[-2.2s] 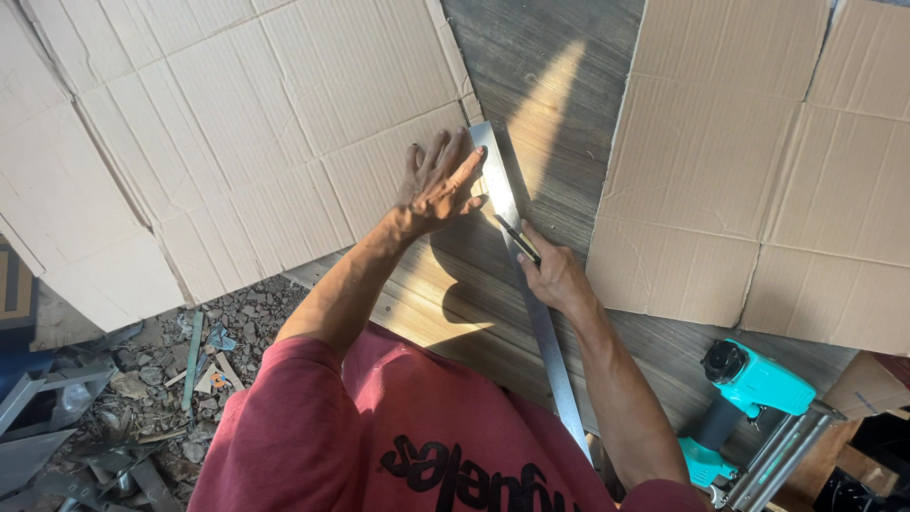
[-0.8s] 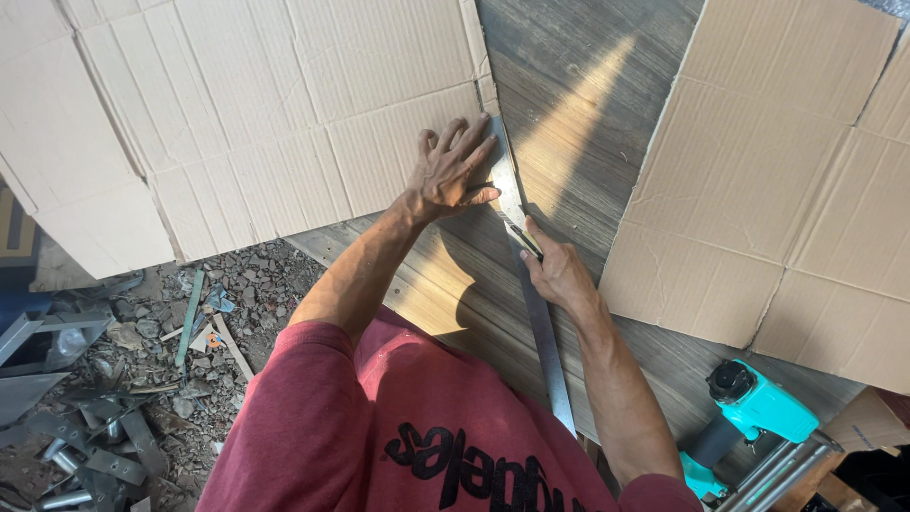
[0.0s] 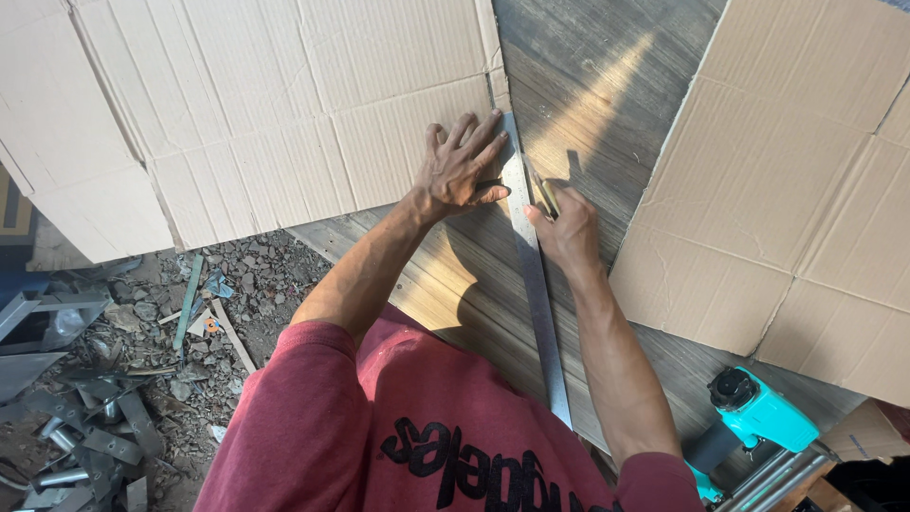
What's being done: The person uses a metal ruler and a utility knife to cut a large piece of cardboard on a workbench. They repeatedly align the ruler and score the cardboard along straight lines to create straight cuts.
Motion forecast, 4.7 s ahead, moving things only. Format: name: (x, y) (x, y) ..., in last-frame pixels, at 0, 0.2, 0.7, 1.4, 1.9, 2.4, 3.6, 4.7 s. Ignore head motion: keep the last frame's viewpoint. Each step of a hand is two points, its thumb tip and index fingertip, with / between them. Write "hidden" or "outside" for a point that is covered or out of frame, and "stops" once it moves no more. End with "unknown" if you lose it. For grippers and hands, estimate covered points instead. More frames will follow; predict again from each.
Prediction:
long metal ruler: (537, 287) (534, 284) (535, 282) (535, 279) (535, 280) (535, 277) (534, 273) (533, 265)
yellow utility knife: (546, 198) (547, 165) (539, 161) (542, 158) (545, 154) (546, 154) (551, 139) (546, 100)
left hand: (509, 197)/(504, 136) (509, 196)/(503, 137) (510, 193)/(502, 133) (509, 191)/(503, 133) (506, 191)/(508, 130) (507, 191)/(505, 131) (505, 188)/(505, 136) (499, 175)/(508, 134)
right hand: (530, 208)/(538, 201) (528, 184)/(538, 183) (523, 180)/(526, 167) (522, 182)/(530, 173) (522, 180)/(533, 171) (522, 179)/(536, 168) (530, 155)/(538, 154) (545, 97)/(548, 106)

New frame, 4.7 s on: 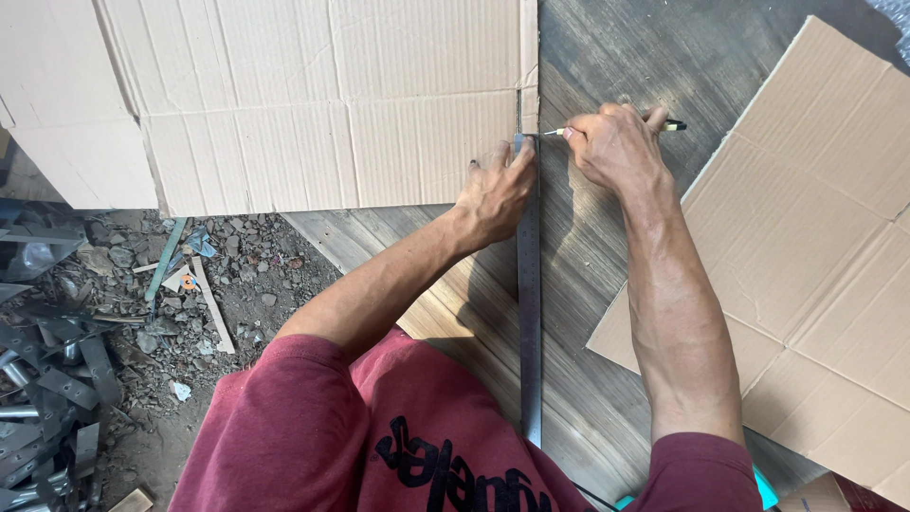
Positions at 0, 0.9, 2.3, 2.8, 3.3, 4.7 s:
long metal ruler: (529, 299) (528, 295) (528, 296) (528, 295) (530, 300) (443, 152)
yellow utility knife: (572, 132) (578, 131) (559, 129) (583, 125) (571, 199) (462, 162)
large flattened cardboard box: (263, 60) (263, 60) (263, 60) (263, 60) (263, 60) (223, 18)
left hand: (511, 202)/(528, 162) (510, 208)/(527, 166) (515, 205)/(531, 161) (513, 206)/(530, 162) (504, 239)/(541, 175) (421, 148)/(405, 65)
right hand: (571, 130)/(572, 138) (583, 131)/(582, 143) (561, 129)/(560, 128) (588, 129)/(586, 129) (543, 216)/(565, 207) (448, 171)/(469, 191)

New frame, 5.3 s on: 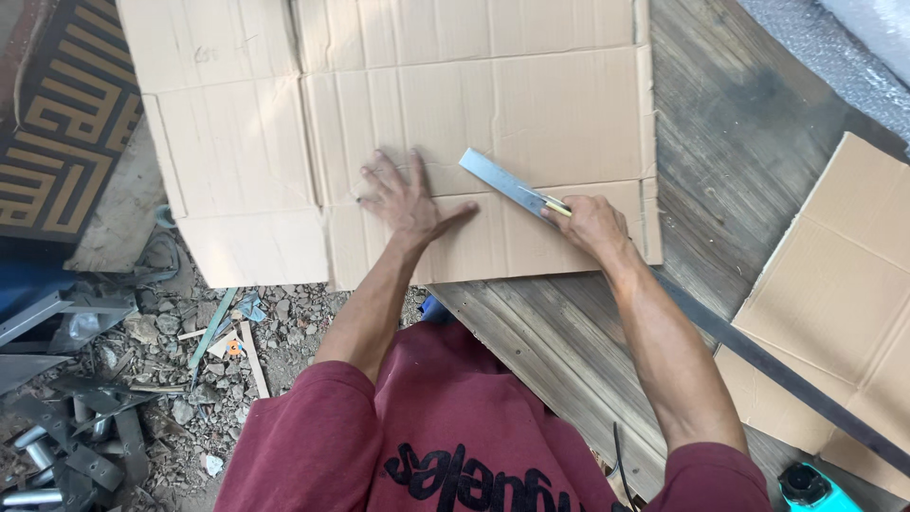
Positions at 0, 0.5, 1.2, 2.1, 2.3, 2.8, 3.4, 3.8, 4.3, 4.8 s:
long metal ruler: (692, 309) (714, 310) (728, 291) (837, 311) (865, 335) (841, 363) (736, 313) (639, 276) (593, 262) (599, 288)
yellow utility knife: (556, 206) (593, 203) (610, 189) (724, 199) (747, 224) (735, 264) (588, 233) (488, 227) (463, 223) (479, 241)
large flattened cardboard box: (398, 131) (433, 129) (428, 125) (506, 133) (539, 145) (586, 156) (579, 165) (574, 168) (556, 173) (580, 206)
left hand: (479, 210)/(412, 153) (510, 242)/(460, 170) (429, 196)/(372, 176) (457, 190)/(410, 179) (489, 200)/(443, 187) (540, 222)/(506, 202) (506, 220)/(475, 196) (417, 225)/(381, 216) (357, 230)/(314, 225) (366, 247)/(326, 235)
right hand: (549, 213)/(561, 222) (576, 213)/(598, 221) (586, 203)/(618, 208) (689, 216)/(726, 233) (710, 241)/(746, 256) (701, 280)/(735, 289) (575, 264)/(606, 255) (470, 253)/(506, 235) (443, 254)/(480, 236) (453, 270)/(492, 259)

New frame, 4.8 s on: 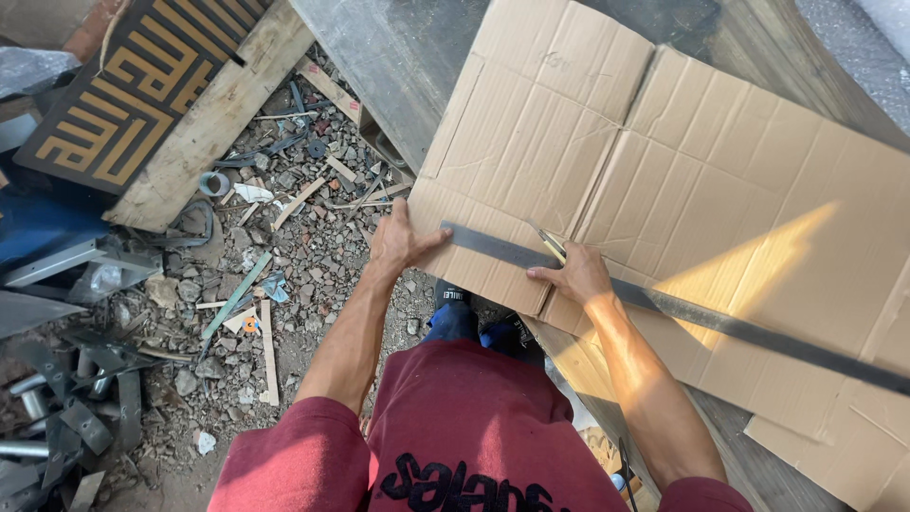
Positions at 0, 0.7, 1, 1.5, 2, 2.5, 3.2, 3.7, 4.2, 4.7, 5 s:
long metal ruler: (682, 310) (695, 270) (679, 266) (662, 259) (654, 248) (651, 244) (650, 241) (648, 244) (651, 248) (755, 317) (761, 331)
yellow utility knife: (556, 249) (599, 201) (572, 202) (550, 191) (548, 192) (544, 191) (545, 188) (543, 191) (545, 186) (708, 250) (805, 350)
large flattened cardboard box: (675, 228) (736, 200) (726, 199) (700, 193) stops
left hand: (451, 237)/(410, 220) (506, 155)/(468, 123) (486, 152)/(465, 131) (473, 148)/(461, 131) (477, 136)/(467, 124) (472, 142)/(464, 121) (470, 142)/(462, 121) (470, 143)/(461, 124) (468, 144)/(459, 121) (602, 215)/(607, 204) (715, 320)/(720, 309)
right hand: (527, 274)/(565, 268) (570, 214)/(610, 217) (553, 208)/(585, 215) (533, 193)/(564, 201) (533, 184)/(561, 198) (541, 177)/(560, 197) (545, 172)/(559, 192) (542, 176)/(558, 195) (540, 176)/(560, 190) (702, 256)/(716, 265) (804, 357)/(811, 351)

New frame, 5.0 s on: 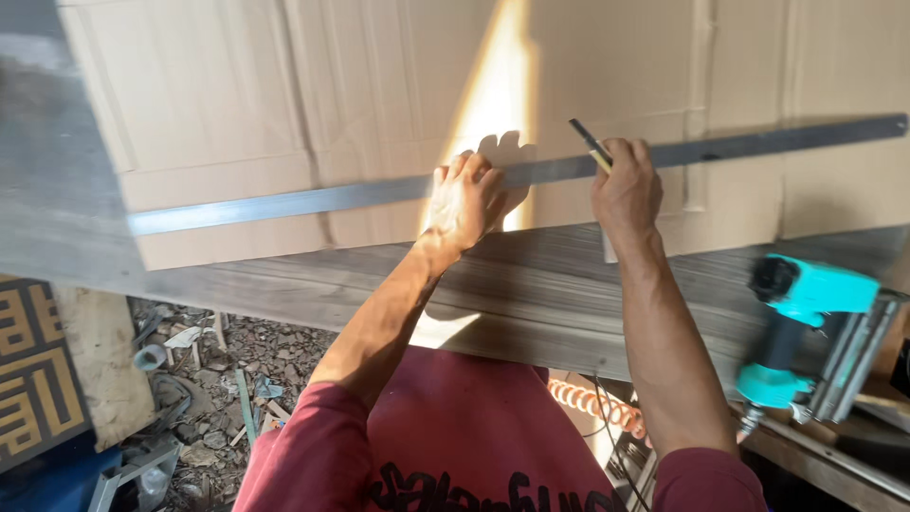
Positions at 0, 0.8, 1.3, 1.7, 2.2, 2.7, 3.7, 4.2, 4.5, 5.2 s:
long metal ruler: (547, 171) (562, 168) (564, 175) (564, 174) (564, 176) (565, 176) (565, 173) (465, 188) (404, 195) (364, 196)
yellow utility knife: (599, 155) (721, 153) (724, 165) (727, 162) (730, 161) (733, 158) (623, 144) (343, 188) (245, 200) (228, 212)
left hand: (504, 194)/(496, 182) (654, 171)/(651, 150) (658, 186)/(658, 153) (664, 178)/(660, 156) (663, 176)/(659, 158) (661, 177)/(657, 159) (551, 167)/(529, 139) (249, 218)/(203, 220) (222, 227)/(166, 219) (220, 229)/(162, 218)
right hand: (602, 163)/(603, 151) (716, 166)/(716, 133) (721, 173)/(721, 145) (720, 171)/(722, 143) (714, 170)/(716, 143) (716, 171)/(715, 145) (604, 154)/(607, 123) (346, 196)/(342, 193) (249, 220)/(228, 192) (235, 224)/(222, 207)

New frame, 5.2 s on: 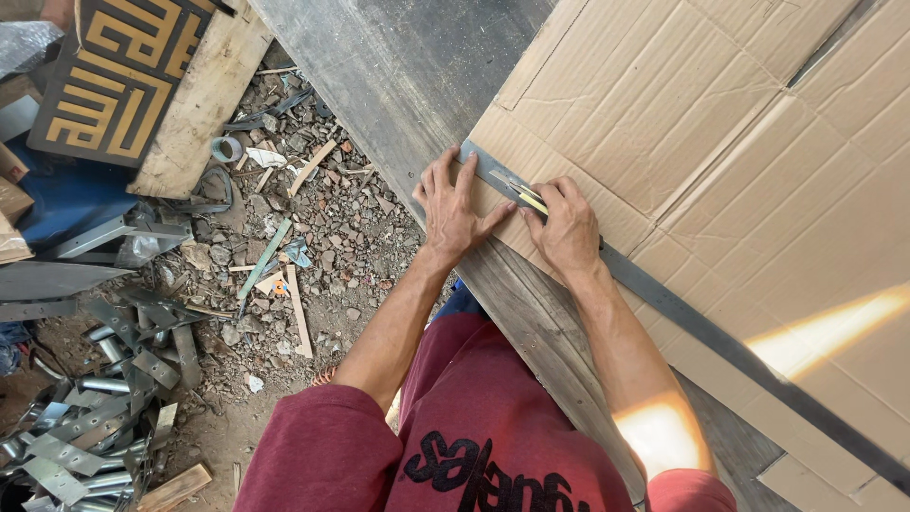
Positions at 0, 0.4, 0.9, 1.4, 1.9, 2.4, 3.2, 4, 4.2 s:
long metal ruler: (685, 316) (685, 317) (684, 319) (687, 323) (697, 333) (714, 348) (744, 369) (754, 371) (758, 369)
yellow utility knife: (530, 199) (529, 201) (535, 197) (531, 172) (500, 162) (516, 170) (584, 229) (628, 260) (636, 266)
left hand: (512, 207)/(476, 156) (512, 206)/(475, 157) (513, 206)/(476, 157) (524, 208)/(481, 161) (506, 197)/(492, 170) (510, 213)/(498, 174) (580, 236)/(540, 208) (608, 262)/(587, 257) (631, 280)/(592, 254)
right hand: (525, 212)/(530, 191) (525, 212)/(530, 193) (527, 210)/(532, 192) (536, 189)/(537, 168) (518, 181)/(509, 152) (536, 190)/(528, 168) (607, 243)/(601, 233) (649, 276)/(642, 272) (654, 283)/(651, 277)

